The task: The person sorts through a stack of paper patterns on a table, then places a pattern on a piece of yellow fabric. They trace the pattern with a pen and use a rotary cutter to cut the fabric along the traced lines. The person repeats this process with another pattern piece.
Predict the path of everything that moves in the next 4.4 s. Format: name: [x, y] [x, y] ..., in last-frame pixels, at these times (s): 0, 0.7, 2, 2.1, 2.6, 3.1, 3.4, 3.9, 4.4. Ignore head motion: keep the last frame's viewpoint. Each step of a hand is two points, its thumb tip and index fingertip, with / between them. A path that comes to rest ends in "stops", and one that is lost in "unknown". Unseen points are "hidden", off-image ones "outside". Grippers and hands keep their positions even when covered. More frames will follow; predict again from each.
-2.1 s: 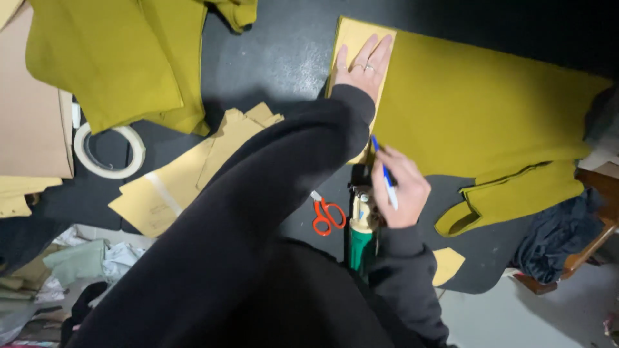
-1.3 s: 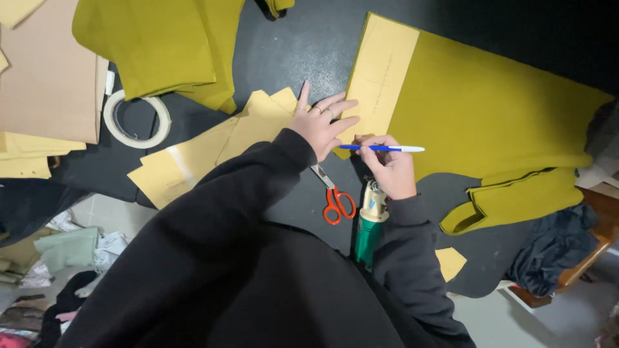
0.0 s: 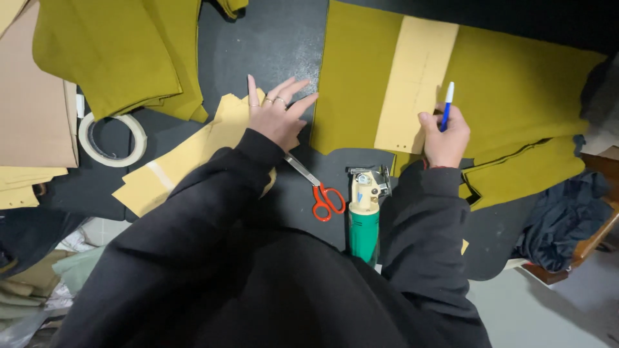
blue and white pen: [447, 107] [436, 104] [445, 105] [440, 141] [450, 165] [439, 154] [472, 162] [427, 181] [427, 181]
rectangular paper pattern: [416, 85] [402, 86] [404, 89] [404, 89] [404, 89] [404, 89] [404, 89] [404, 60] [268, 39]
green electric rotary cutter: [365, 217] [365, 217] [365, 217] [365, 217] [365, 217] [365, 217] [365, 217] [367, 208] [389, 209]
left hand: [299, 127]/[314, 98] [381, 110]/[396, 78] [391, 144]/[414, 57] [390, 145]/[414, 58] [383, 149]/[402, 118] [384, 151]/[407, 117] [384, 149]/[404, 115] [367, 83]/[341, 42] [332, 162]/[331, 161]
right hand: [423, 114]/[434, 107] [410, 114]/[422, 106] [430, 104]/[434, 96] [424, 141]/[429, 132] [429, 166]/[431, 161] [417, 153]/[415, 150] [448, 163]/[445, 165] [352, 229]/[384, 210] [379, 225]/[376, 209]

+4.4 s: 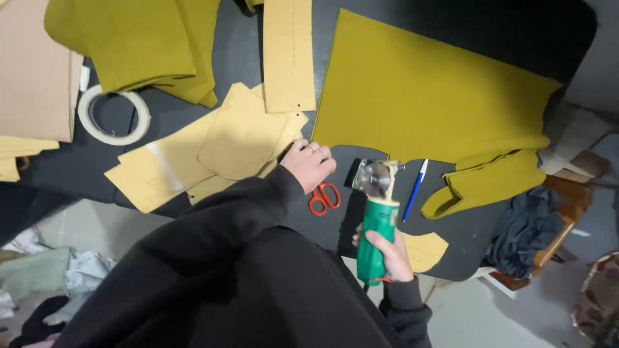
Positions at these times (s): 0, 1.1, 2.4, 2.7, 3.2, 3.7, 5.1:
green electric rotary cutter: [378, 220] [376, 176] [402, 96] [411, 73] [420, 169] [414, 150] [358, 127]
left hand: [328, 170]/[327, 169] [317, 167]/[333, 147] [319, 167]/[335, 151] [321, 172]/[337, 153] [327, 170]/[339, 149] [333, 177]/[339, 144] [332, 173]/[336, 143]
right hand: [368, 235]/[366, 220] [362, 181]/[370, 174] [394, 96]/[395, 100] [401, 75]/[403, 77] [429, 195]/[426, 168] [430, 177]/[427, 148] [387, 155]/[378, 123]

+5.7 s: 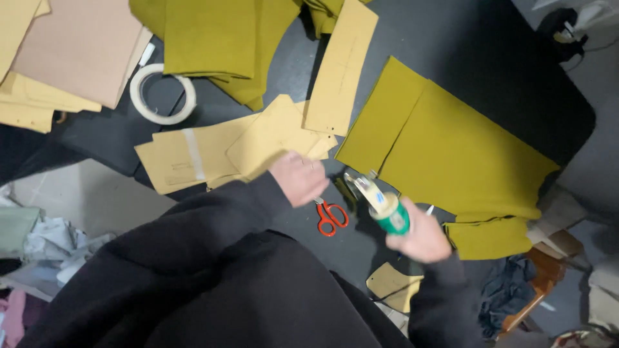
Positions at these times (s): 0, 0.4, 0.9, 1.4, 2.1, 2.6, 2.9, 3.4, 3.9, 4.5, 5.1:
green electric rotary cutter: [386, 210] [396, 248] [374, 240] [374, 240] [374, 240] [374, 240] [374, 240] [374, 240] [374, 240] [374, 240] [391, 247]
orange-handled scissors: [324, 208] [324, 208] [329, 191] [326, 224] [347, 266] [341, 251] [342, 245] [344, 246] [339, 242] [341, 229] [319, 241]
olive-yellow fabric strip: [382, 118] [390, 125] [345, 125] [272, 139] [292, 153] [308, 184] [305, 185] [314, 210] [301, 222] outside [220, 38]
left hand: [325, 191]/[316, 185] [384, 103]/[366, 80] [325, 138]/[340, 113] [280, 138]/[293, 119] [291, 153]/[303, 141] [299, 188]/[317, 164] [298, 189]/[311, 179] [305, 217]/[316, 206] [296, 221]/[305, 210] [226, 3]/outside [284, 144]/[293, 146]
right hand: [389, 239]/[392, 208] [360, 245]/[393, 242] [326, 214]/[336, 192] [335, 244]/[330, 227] [377, 300]/[339, 268] [382, 275]/[326, 248] [345, 268]/[331, 253] [366, 264]/[333, 251] [337, 262]/[328, 251] [328, 242]/[341, 227] [351, 244]/[363, 234]

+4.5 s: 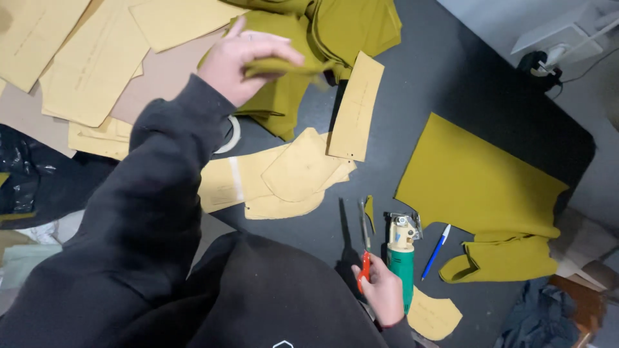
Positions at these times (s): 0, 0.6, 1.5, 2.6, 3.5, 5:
green electric rotary cutter: [400, 257] [414, 252] [431, 278] [448, 237] [476, 198] [397, 245]
orange-handled scissors: [367, 253] [348, 260] stops
olive-yellow fabric strip: [282, 68] [276, 105] stops
left hand: [282, 71]/[293, 58] [314, 176]/[322, 177] [385, 234]/[398, 229] [386, 239]/[398, 235] [393, 251]/[401, 241] [347, 222]/[352, 222]
right hand: [354, 269]/[366, 255] [376, 268]/[387, 258] [394, 292]/[402, 280] [417, 248]/[423, 242] [447, 206]/[444, 209] [386, 270]/[396, 246]

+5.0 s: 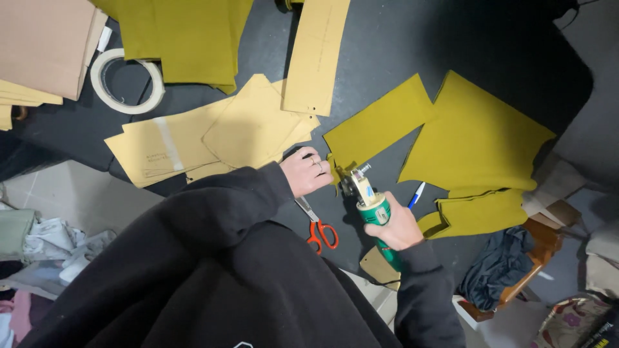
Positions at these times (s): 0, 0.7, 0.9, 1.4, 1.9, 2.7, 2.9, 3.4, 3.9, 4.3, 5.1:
green electric rotary cutter: [374, 211] [362, 192] [360, 187] [360, 188] [361, 184] [355, 167] [355, 163] [350, 163] [343, 172] [389, 227] [369, 274]
olive-yellow fabric strip: [379, 121] [379, 121] [379, 121] [379, 121] [379, 121] [379, 121] [379, 121] [379, 121] [379, 121] [379, 121] [321, 154]
left hand: [321, 178]/[327, 177] [325, 183]/[334, 180] [326, 187]/[334, 183] [320, 134]/[327, 124] [332, 119]/[333, 116] [342, 138]/[356, 135] [344, 139]/[357, 136] [351, 142]/[358, 140] [350, 135]/[353, 139] [381, 107]/[390, 87] [313, 147]/[331, 113]
right hand: [366, 227]/[377, 200] [361, 209]/[371, 185] [359, 205]/[371, 182] [359, 205]/[370, 182] [360, 202]/[371, 181] [357, 202]/[369, 181] [356, 201]/[368, 181] [350, 201]/[364, 180] [340, 209]/[356, 185] [366, 239]/[400, 236] [320, 245]/[332, 223]

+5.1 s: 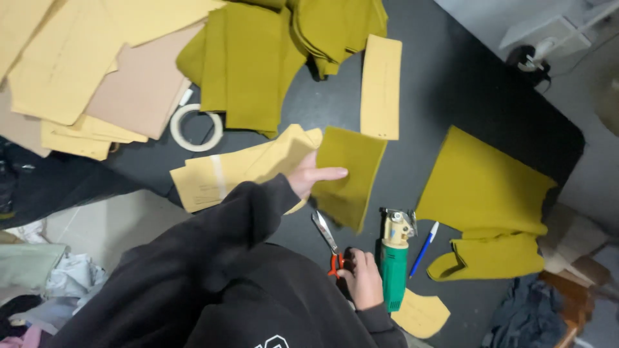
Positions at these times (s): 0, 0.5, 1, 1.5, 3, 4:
orange-handled scissors: [336, 253] [348, 269] [367, 285] [372, 284] [361, 271] [332, 268]
olive-yellow fabric strip: [348, 178] [324, 171] [327, 190] [327, 192] [335, 243] hidden
left hand: [342, 173]/[354, 151] [323, 174]/[331, 165] [324, 192]/[331, 181] [323, 195]/[331, 185] [331, 246]/[331, 237] unknown
right hand: [339, 273]/[351, 252] [356, 298]/[351, 277] [400, 323]/[360, 301] [399, 318]/[362, 297] [394, 300]/[342, 283] [329, 286]/[338, 268]

